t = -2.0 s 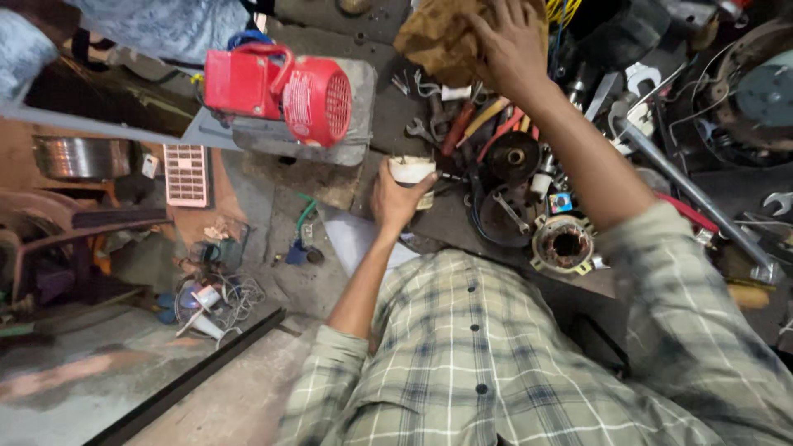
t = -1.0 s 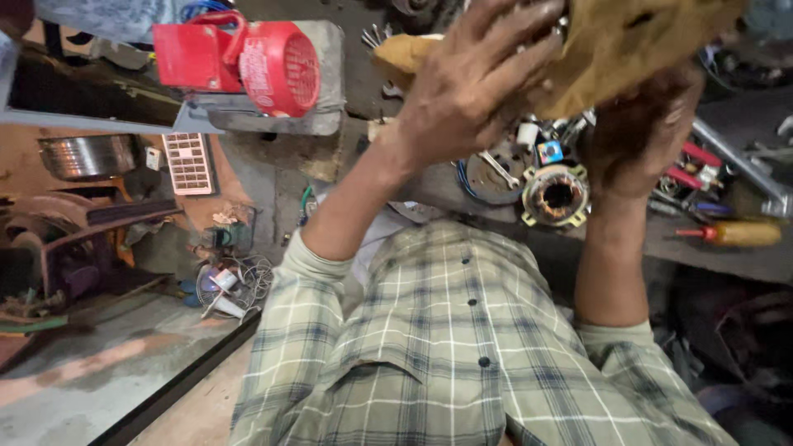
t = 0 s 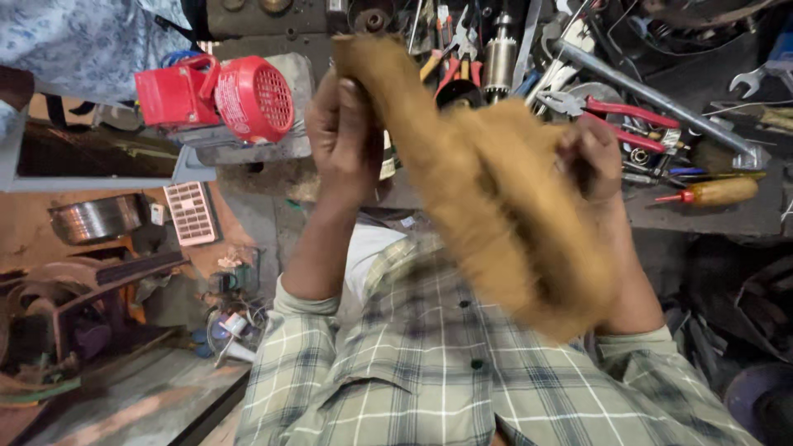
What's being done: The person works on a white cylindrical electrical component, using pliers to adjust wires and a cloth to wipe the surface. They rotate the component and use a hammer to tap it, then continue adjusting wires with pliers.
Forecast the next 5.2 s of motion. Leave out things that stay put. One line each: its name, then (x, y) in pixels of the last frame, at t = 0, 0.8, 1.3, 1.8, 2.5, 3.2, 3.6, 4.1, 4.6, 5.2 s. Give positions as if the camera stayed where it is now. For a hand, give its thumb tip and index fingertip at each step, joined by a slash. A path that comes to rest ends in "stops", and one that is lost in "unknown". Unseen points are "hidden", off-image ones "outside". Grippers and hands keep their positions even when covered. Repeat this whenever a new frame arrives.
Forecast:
brown cloth rag: (496, 198) (446, 123) (453, 152) (452, 115) (479, 157) (427, 151) (512, 101) (439, 156) (460, 137) (395, 120)
white cylindrical motor with black band: (387, 154) (387, 154) (387, 154) (387, 154) (387, 154) (380, 158) (377, 159) (392, 145) (407, 142) (363, 114)
left hand: (347, 98)/(374, 80) (480, 118)/(468, 54) (533, 206)/(534, 128) (516, 199)/(478, 124) (439, 145)/(426, 132) (481, 141)/(460, 101) (388, 161)/(343, 136) (403, 176)/(354, 132) (434, 172)/(361, 123) (402, 163)/(382, 139)
right hand: (603, 130)/(580, 96) (478, 113)/(457, 90) (496, 110)/(480, 89) (478, 79)/(464, 74) (451, 158)/(430, 152) (459, 142)/(443, 130) (470, 177)/(482, 164) (409, 189)/(408, 169) (406, 186)/(406, 121) (382, 175)/(386, 102)

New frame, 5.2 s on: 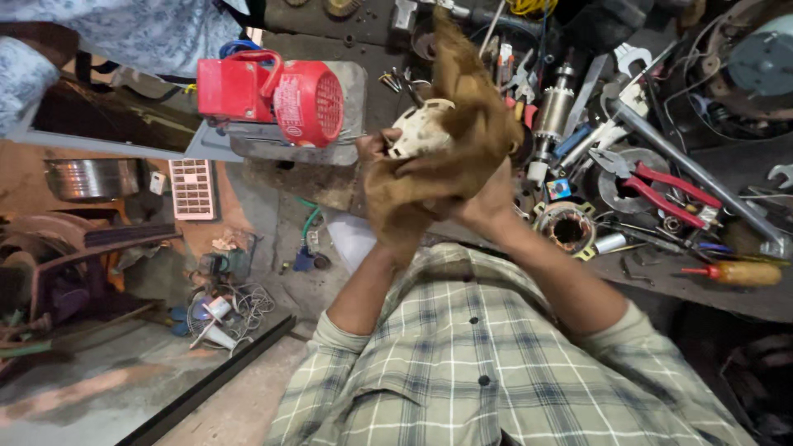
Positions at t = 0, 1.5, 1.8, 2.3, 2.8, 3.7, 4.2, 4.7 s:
brown cloth rag: (452, 149) (509, 164) (492, 167) (483, 168) (485, 168) (507, 196) (508, 175) (511, 178)
white cylindrical motor with black band: (421, 136) (480, 155) (460, 154) (453, 187) (459, 195) (428, 179) (441, 178) (440, 197)
left hand: (448, 191)/(441, 167) (439, 186)/(436, 167) (468, 211)/(435, 144) (471, 208)/(438, 142) (417, 179)/(443, 153) (387, 171)/(422, 145) (394, 159)/(439, 129) (378, 168)/(435, 151)
right hand: (427, 200)/(448, 130) (557, 149)/(517, 118) (483, 182)/(481, 145) (474, 192)/(486, 144) (482, 185)/(483, 162) (462, 215)/(469, 173) (450, 199)/(461, 161) (449, 201)/(453, 164)

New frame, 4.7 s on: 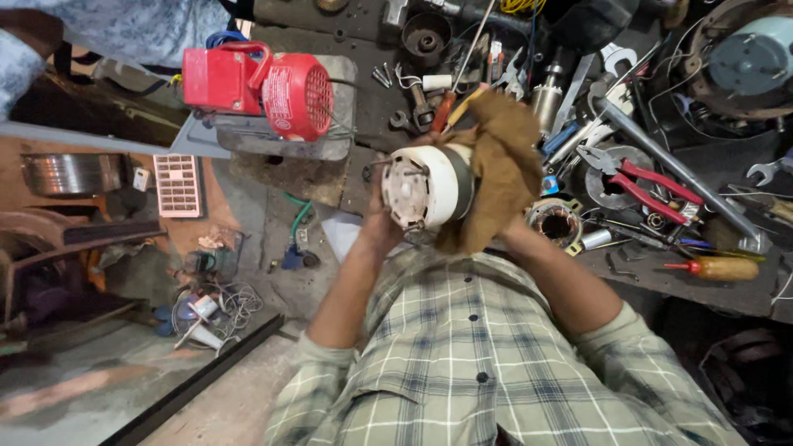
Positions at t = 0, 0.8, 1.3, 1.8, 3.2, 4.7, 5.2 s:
brown cloth rag: (498, 167) (455, 176) (480, 174) (457, 170) (459, 153) (452, 141) (469, 132)
white cylindrical motor with black band: (429, 187) (405, 201) (399, 170) (427, 208) (445, 212) (416, 183) (430, 163)
left hand: (367, 158)/(424, 142) (407, 199)/(400, 154) (406, 195)/(360, 155) (390, 193)/(420, 141) (419, 209)/(431, 171) (437, 207)/(404, 152) (387, 180)/(407, 145)
right hand: (438, 190)/(442, 154) (442, 213)/(443, 157) (492, 208)/(494, 164) (469, 227)/(446, 174) (511, 140)/(507, 170) (441, 184)/(437, 138) (485, 175)/(479, 109)

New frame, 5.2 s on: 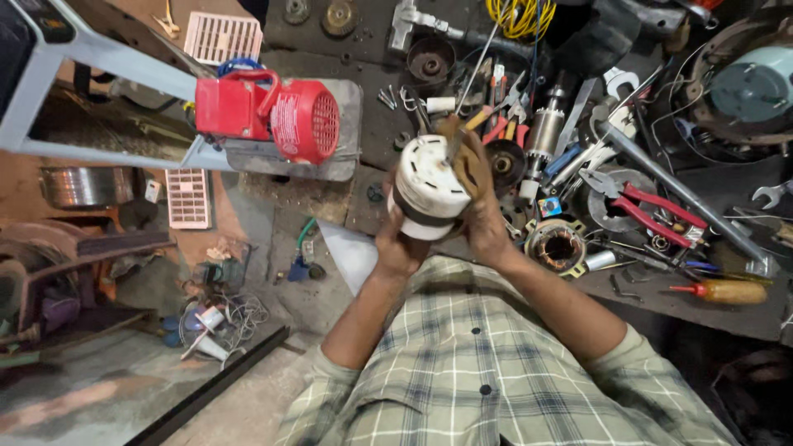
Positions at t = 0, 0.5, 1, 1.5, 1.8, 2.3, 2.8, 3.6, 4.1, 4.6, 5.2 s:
brown cloth rag: (468, 161) (473, 174) (468, 146) (475, 171) (480, 174) outside (644, 32) stops
white cylindrical motor with black band: (430, 188) (436, 180) (453, 209) (440, 196) (437, 208) (411, 211) (424, 223) (427, 227) (406, 210) (416, 189) (410, 184)
red-handled pliers: (641, 207) (641, 207) (641, 207) (641, 207) (641, 207) (641, 207) (641, 207) (641, 207) (609, 200) (561, 211) (495, 259)
left hand: (388, 205)/(408, 168) (456, 217)/(401, 172) (414, 221)/(447, 174) (463, 229)/(421, 198) (449, 231)/(411, 185) (386, 225)/(386, 190) (407, 231)/(405, 196) (422, 225)/(420, 199) (359, 197)/(398, 185) (375, 180)/(404, 167) (383, 176)/(400, 166)
right hand: (484, 204)/(478, 136) (441, 196)/(481, 122) (479, 207)/(461, 97) (473, 162)/(463, 165) (495, 137)/(490, 136) outside (462, 228)/(461, 213) (440, 241)/(435, 231) (609, 223)/(629, 183) (531, 209)/(565, 191) (462, 241)/(479, 228)

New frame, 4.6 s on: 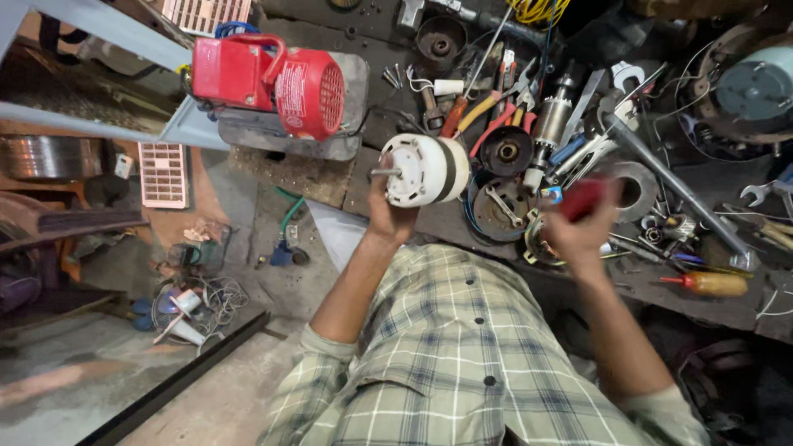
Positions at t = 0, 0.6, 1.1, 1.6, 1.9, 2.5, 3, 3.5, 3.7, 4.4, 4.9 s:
white cylindrical motor with black band: (425, 170) (417, 165) (413, 170) (418, 180) (441, 184) (449, 184) (446, 187) (449, 177) (448, 178) (451, 210) (423, 202)
red-handled pliers: (582, 198) (518, 245) (490, 217) (603, 186) (647, 188) stops
left hand: (382, 158)/(412, 145) (389, 154)/(406, 145) (389, 159)/(404, 149) (400, 170)/(407, 149) (424, 176)/(422, 156) (437, 190)/(422, 169) (431, 189)/(423, 167) (442, 185)/(420, 168) (436, 183)/(421, 163) (440, 196)/(444, 182) (397, 188)/(417, 178)
right hand: (545, 196)/(582, 178) (474, 227)/(494, 213) (468, 229)/(488, 211) (597, 223)/(624, 200) (550, 193)/(551, 171) (453, 183)/(461, 176) (451, 190)/(451, 179) (459, 175)/(460, 168) (455, 179)/(456, 169) (451, 211)/(445, 210) (575, 194)/(611, 159)

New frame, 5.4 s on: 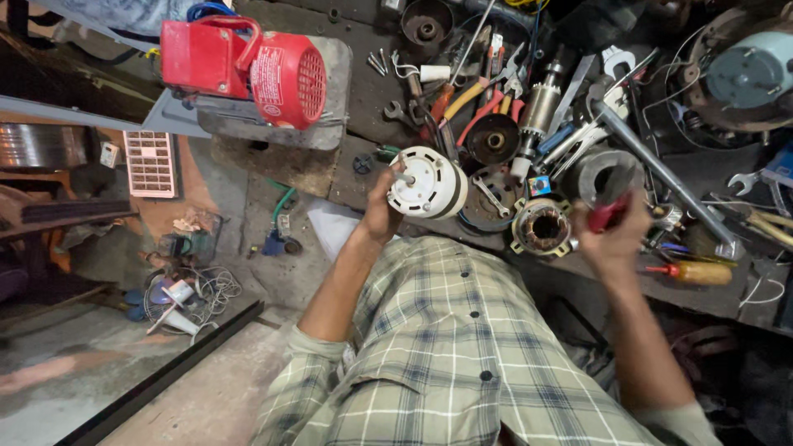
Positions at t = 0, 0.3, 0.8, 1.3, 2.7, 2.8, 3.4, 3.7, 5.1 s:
white cylindrical motor with black band: (426, 182) (429, 186) (422, 185) (417, 179) (430, 193) (430, 190) (423, 184) (427, 201) (425, 198)
red-handled pliers: (610, 204) (521, 223) (509, 247) (485, 224) (601, 168) stops
left hand: (392, 167)/(420, 158) (402, 170)/(427, 160) (398, 168)/(423, 162) (391, 155)/(415, 151) (413, 181)/(422, 169) (413, 180)/(421, 167) (406, 181)/(404, 163) (413, 189)/(421, 170) (425, 203)/(427, 193)
right hand: (580, 199)/(611, 195) (492, 223)/(516, 215) (489, 231)/(501, 230) (481, 208)/(496, 204) (430, 200)/(425, 188) (429, 194)/(425, 185) (425, 191)/(425, 179) (431, 211)/(424, 204) (655, 166)/(663, 155)

